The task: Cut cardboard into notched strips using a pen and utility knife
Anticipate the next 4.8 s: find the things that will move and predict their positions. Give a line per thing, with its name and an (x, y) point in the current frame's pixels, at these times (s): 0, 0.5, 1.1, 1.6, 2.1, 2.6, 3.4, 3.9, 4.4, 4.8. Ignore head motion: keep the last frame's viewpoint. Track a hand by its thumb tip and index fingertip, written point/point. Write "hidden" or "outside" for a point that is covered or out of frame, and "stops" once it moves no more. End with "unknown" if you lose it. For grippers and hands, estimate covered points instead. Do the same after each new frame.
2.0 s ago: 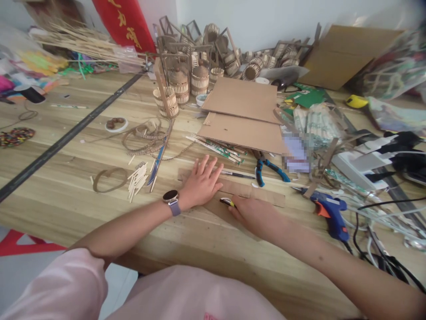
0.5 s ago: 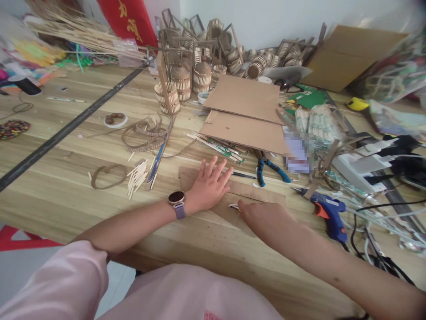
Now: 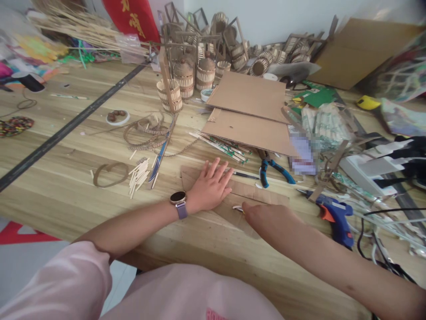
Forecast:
yellow and black utility knife: (239, 209) (247, 213) (268, 229) (270, 225) (271, 222) (232, 207) (225, 203) (253, 213) (255, 212) (257, 212)
wide tapered cardboard strip: (226, 210) (227, 210) (231, 211) (234, 214) (232, 208) (222, 209) (219, 208) (226, 207) stops
left hand: (230, 189)/(232, 170) (230, 189)/(231, 170) (229, 189)/(231, 170) (229, 189)/(231, 170) (221, 187)/(221, 168) (216, 193)/(215, 174) stops
right hand: (264, 217)/(252, 217) (271, 222)/(256, 219) (288, 236)/(273, 229) unknown

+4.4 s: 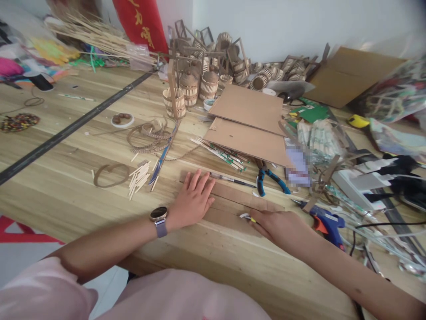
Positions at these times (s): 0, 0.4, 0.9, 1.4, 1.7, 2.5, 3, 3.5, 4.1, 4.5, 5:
yellow and black utility knife: (252, 220) (254, 220) (286, 232) (272, 203) (289, 212) (289, 212) (289, 212) (280, 208) (301, 232) (297, 242) (287, 249)
wide tapered cardboard strip: (224, 216) (224, 215) (224, 215) (225, 215) (226, 210) (223, 218) (225, 218) (227, 224) (224, 210) (222, 205) (220, 209)
left hand: (213, 198)/(213, 181) (212, 198)/(212, 181) (212, 199)/(212, 181) (206, 215)/(207, 202) (206, 211)/(204, 212) (207, 219)/(198, 221) (212, 219)/(215, 212) (205, 218)/(223, 220) (191, 207)/(213, 208) (191, 205)/(213, 203) (187, 205)/(215, 212)
right hand: (254, 220)/(253, 219) (261, 219)/(258, 220) (292, 233)/(288, 231) (274, 206)/(273, 196) (249, 222)/(248, 220) (245, 232)/(245, 236) (244, 224)/(239, 213) (279, 214)/(276, 202) (296, 227)/(286, 221) (289, 233)/(291, 248) (283, 245)/(271, 232)

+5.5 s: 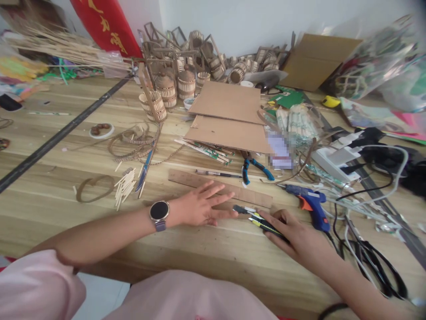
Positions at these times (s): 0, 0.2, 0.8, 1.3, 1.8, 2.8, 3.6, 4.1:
yellow and black utility knife: (265, 225) (264, 225) (259, 229) (257, 233) (256, 205) (254, 208) (253, 211) (252, 211)
wide tapered cardboard strip: (212, 209) (212, 208) (211, 209) (212, 212) (213, 201) (193, 208) (195, 222) (197, 221)
left hand: (217, 227)/(235, 215) (219, 225)/(237, 216) (220, 220)/(237, 214) (215, 216)/(233, 215) (225, 204)/(234, 193) (229, 198)/(243, 193) (228, 213)/(241, 200) (218, 227)/(241, 195)
right hand: (268, 230)/(256, 212) (268, 229)/(257, 212) (266, 239)/(259, 218) (262, 244)/(257, 220) (260, 211)/(253, 195) (259, 215)/(252, 204) (256, 215)/(248, 204) (254, 216)/(248, 206)

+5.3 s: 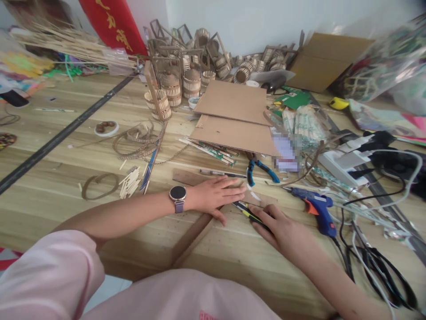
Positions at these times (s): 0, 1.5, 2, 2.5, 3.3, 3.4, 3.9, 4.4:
yellow and black utility knife: (252, 216) (243, 209) (239, 210) (238, 224) (233, 220) (234, 220) (235, 228) (236, 208)
wide tapered cardboard strip: (202, 224) (204, 220) (203, 220) (204, 221) (206, 217) (207, 217) (207, 217) (212, 204)
left hand: (227, 222)/(243, 196) (216, 221)/(234, 191) (217, 221)/(235, 191) (217, 221)/(236, 193) (210, 232)/(228, 199) (210, 232)/(228, 199) (210, 231)/(229, 200) (211, 222)/(228, 191)
right hand: (256, 223)/(250, 211) (246, 213)/(240, 202) (245, 218)/(239, 206) (244, 229)/(237, 215) (240, 227)/(234, 214) (240, 228)/(234, 215) (243, 234)/(235, 221) (239, 213)/(233, 202)

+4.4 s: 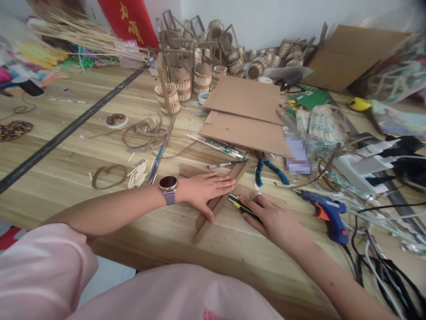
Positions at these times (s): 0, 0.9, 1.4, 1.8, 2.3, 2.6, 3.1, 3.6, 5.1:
yellow and black utility knife: (242, 207) (242, 216) (241, 216) (240, 210) (240, 211) (239, 215) (235, 221) (231, 225) (225, 250)
right hand: (245, 212)/(239, 201) (247, 221)/(240, 209) (247, 223)/(241, 211) (248, 216)/(239, 204) (249, 219)/(240, 206) (246, 221)/(238, 209) (244, 228)/(236, 213) (242, 237)/(233, 222) (237, 256)/(223, 241)

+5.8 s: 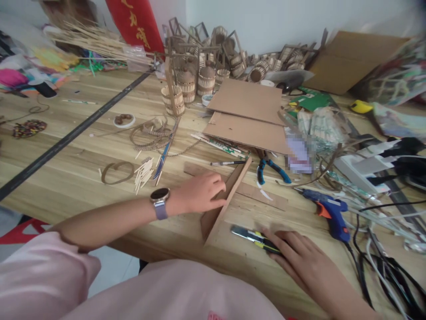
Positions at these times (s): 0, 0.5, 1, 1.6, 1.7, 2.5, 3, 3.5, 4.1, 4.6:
yellow and black utility knife: (260, 240) (261, 233) (273, 226) (280, 213) (281, 213) (239, 210) (237, 210) (244, 206) (278, 191) (292, 206)
wide tapered cardboard strip: (222, 201) (224, 201) (229, 190) (232, 218) (229, 216) stops
thin narrow cardboard strip: hidden (232, 173) (191, 172) (191, 172) (201, 165) (224, 188) (230, 194) (230, 197) (223, 214) (213, 162)
left hand: (227, 204)/(223, 193) (211, 191)/(201, 192) (217, 209)/(216, 203) (208, 212)/(211, 202) (204, 189)/(203, 184) (216, 213)/(217, 215) (224, 217)/(218, 224) (226, 220)/(219, 227) (213, 236)/(214, 243) (182, 173)/(177, 179)
right hand: (273, 252)/(260, 229) (264, 245)/(259, 223) (278, 236)/(275, 221) (282, 222)/(282, 207) (282, 223)/(281, 208) (233, 219)/(239, 209) (229, 215)/(239, 211) (237, 208)/(244, 206) (270, 194)/(280, 196) (288, 211)/(293, 202)

